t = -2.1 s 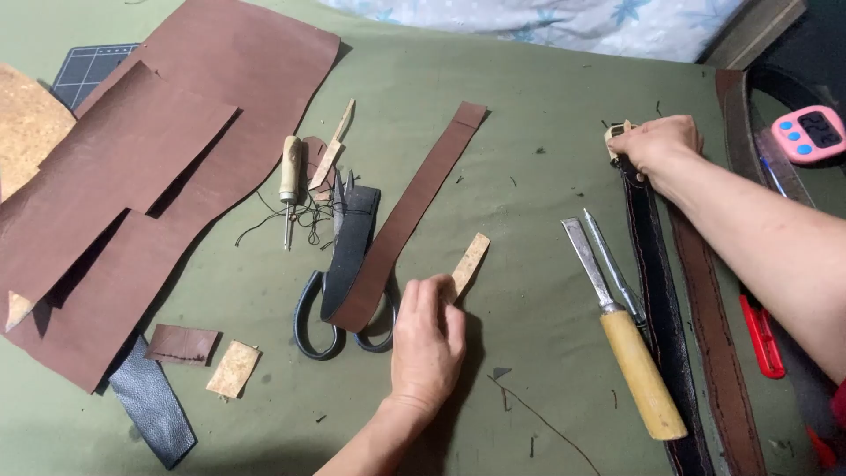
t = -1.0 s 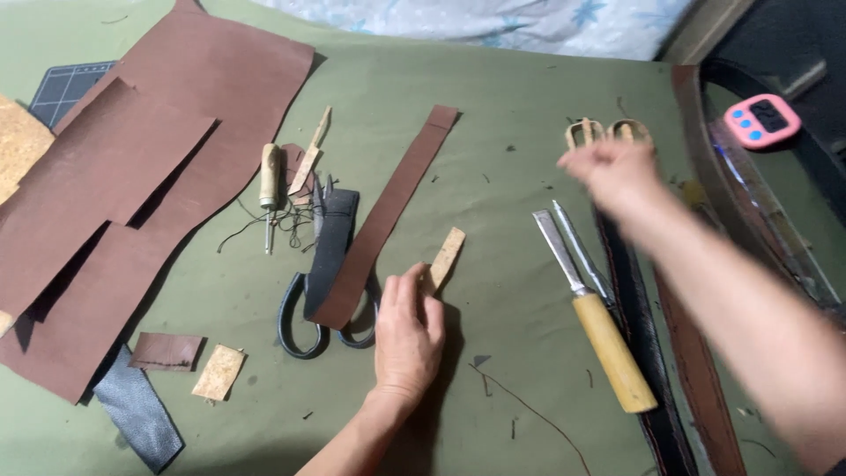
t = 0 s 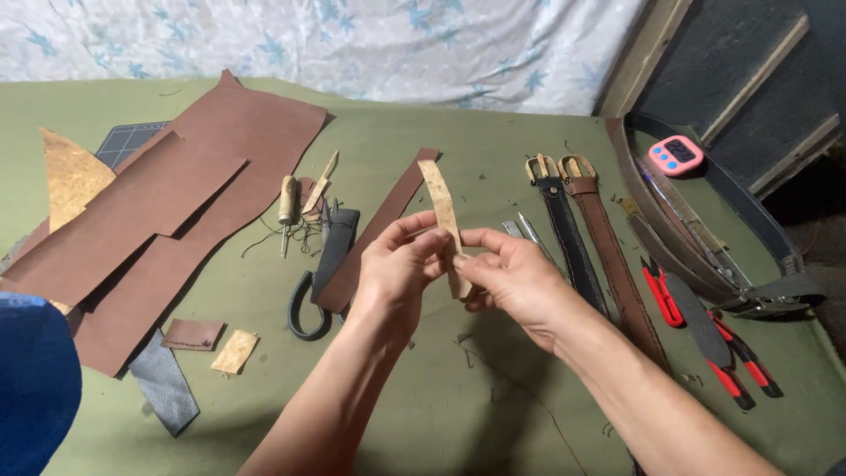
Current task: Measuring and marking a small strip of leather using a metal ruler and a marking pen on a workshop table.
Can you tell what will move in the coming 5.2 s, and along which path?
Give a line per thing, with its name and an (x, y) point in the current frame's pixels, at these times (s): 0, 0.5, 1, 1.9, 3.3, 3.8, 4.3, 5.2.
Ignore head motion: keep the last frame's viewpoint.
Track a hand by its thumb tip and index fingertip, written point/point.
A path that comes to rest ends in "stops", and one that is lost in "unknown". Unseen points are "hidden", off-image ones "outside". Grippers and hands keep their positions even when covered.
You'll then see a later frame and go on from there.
small tan leather strip: (447, 225) (434, 262) (445, 274) (447, 285) (445, 266) (443, 273) (435, 259) (421, 253)
ruler: (687, 222) (687, 222) (687, 222) (682, 217) (477, 243) (468, 258) (469, 255) (434, 235)
left hand: (447, 237)/(438, 218) (431, 232)/(428, 220) (433, 240)/(433, 231) (457, 297)/(440, 253) (465, 294)/(440, 293) (438, 274)/(439, 274) (431, 255)/(429, 256) (421, 306)/(425, 296)
right hand: (452, 262)/(452, 239) (443, 296)/(442, 247) (462, 304)/(445, 279) (672, 211)/(692, 216) (487, 275)/(497, 259) (477, 294)/(489, 275) (481, 291)/(488, 275) (453, 269)/(454, 261)

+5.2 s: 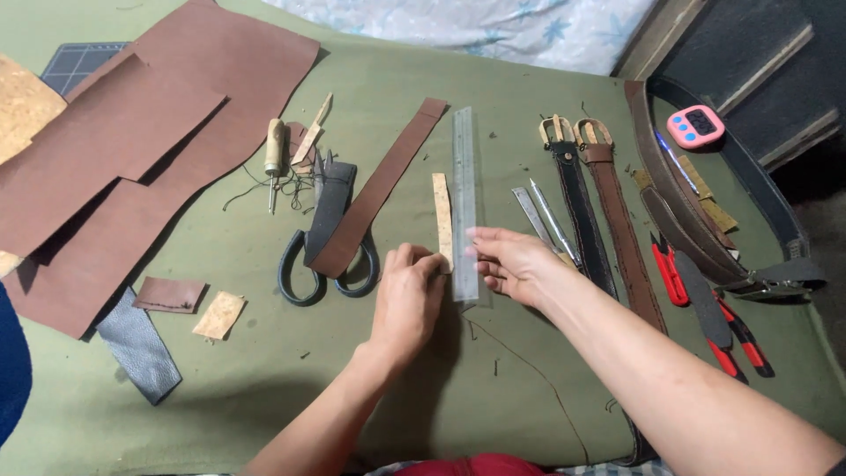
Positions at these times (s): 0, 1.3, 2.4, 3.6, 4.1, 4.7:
ruler: (464, 205) (491, 206) (477, 193) (470, 191) stops
left hand: (440, 281)/(443, 270) (459, 250)/(434, 245) (434, 261)/(431, 243) (437, 286)/(433, 262) stops
right hand: (472, 241)/(471, 232) (502, 246)/(501, 237) (493, 230)/(488, 220) (479, 232)/(477, 223) (476, 228)/(474, 219) (470, 232)/(471, 224)

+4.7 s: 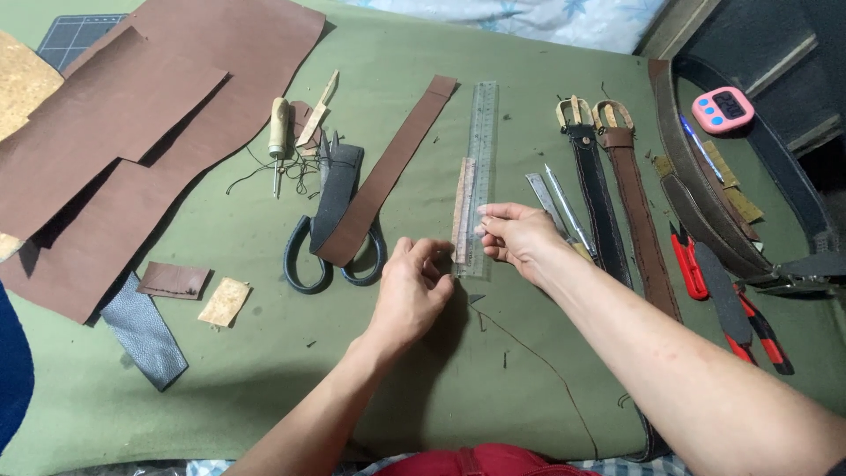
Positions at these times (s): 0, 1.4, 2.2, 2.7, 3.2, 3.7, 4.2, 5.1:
brown leather strap with dark backing: (366, 202) (366, 202) (366, 202) (363, 198) (345, 198) (262, 210) stops
left hand: (447, 279)/(445, 249) (465, 274)/(468, 262) (467, 264)/(459, 233) (388, 206)/(383, 187) (350, 159)/(349, 148) (432, 257)/(443, 241) (447, 290)/(466, 263) (447, 291)/(467, 262)

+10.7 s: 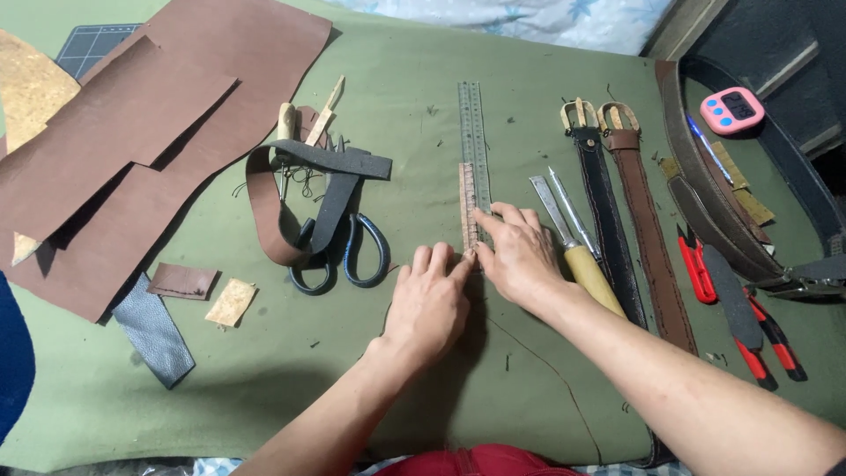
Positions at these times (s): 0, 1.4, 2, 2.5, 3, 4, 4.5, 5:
right hand: (482, 246)/(476, 217) (481, 261)/(474, 217) (480, 262)/(474, 218) (481, 262)/(473, 218) (483, 264)/(476, 216) stops

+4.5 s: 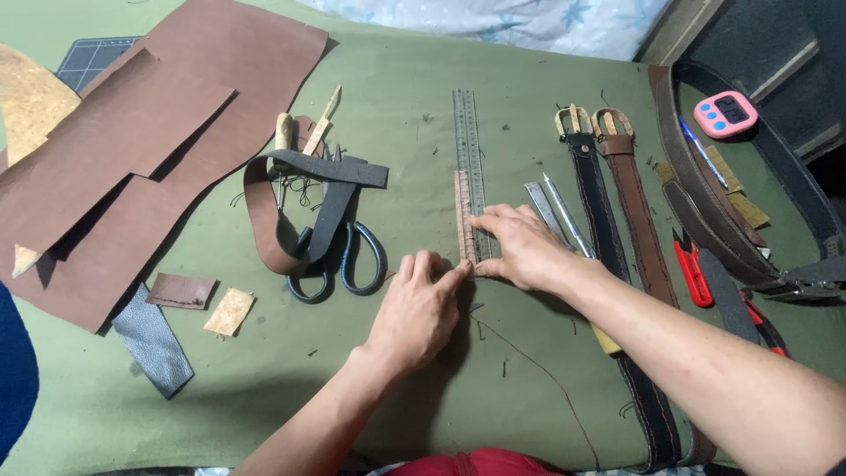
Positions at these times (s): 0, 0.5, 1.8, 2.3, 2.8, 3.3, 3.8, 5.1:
silver marking pen: (567, 216) (567, 216) (567, 216) (567, 216) (567, 216) (563, 202) (568, 202) (500, 154)
left hand: (448, 300)/(465, 268) (446, 302)/(464, 268) (447, 303)/(464, 267) (453, 303)/(467, 271) (479, 282)/(474, 264) (478, 293)/(474, 261) (483, 297)/(472, 255) (503, 308)/(476, 248)
right hand: (480, 273)/(473, 224) (481, 273)/(473, 224) (487, 274)/(474, 225) (489, 268)/(472, 228) (497, 265)/(474, 227) (564, 199)/(556, 196) (575, 217)/(575, 228) (488, 149)/(483, 151)

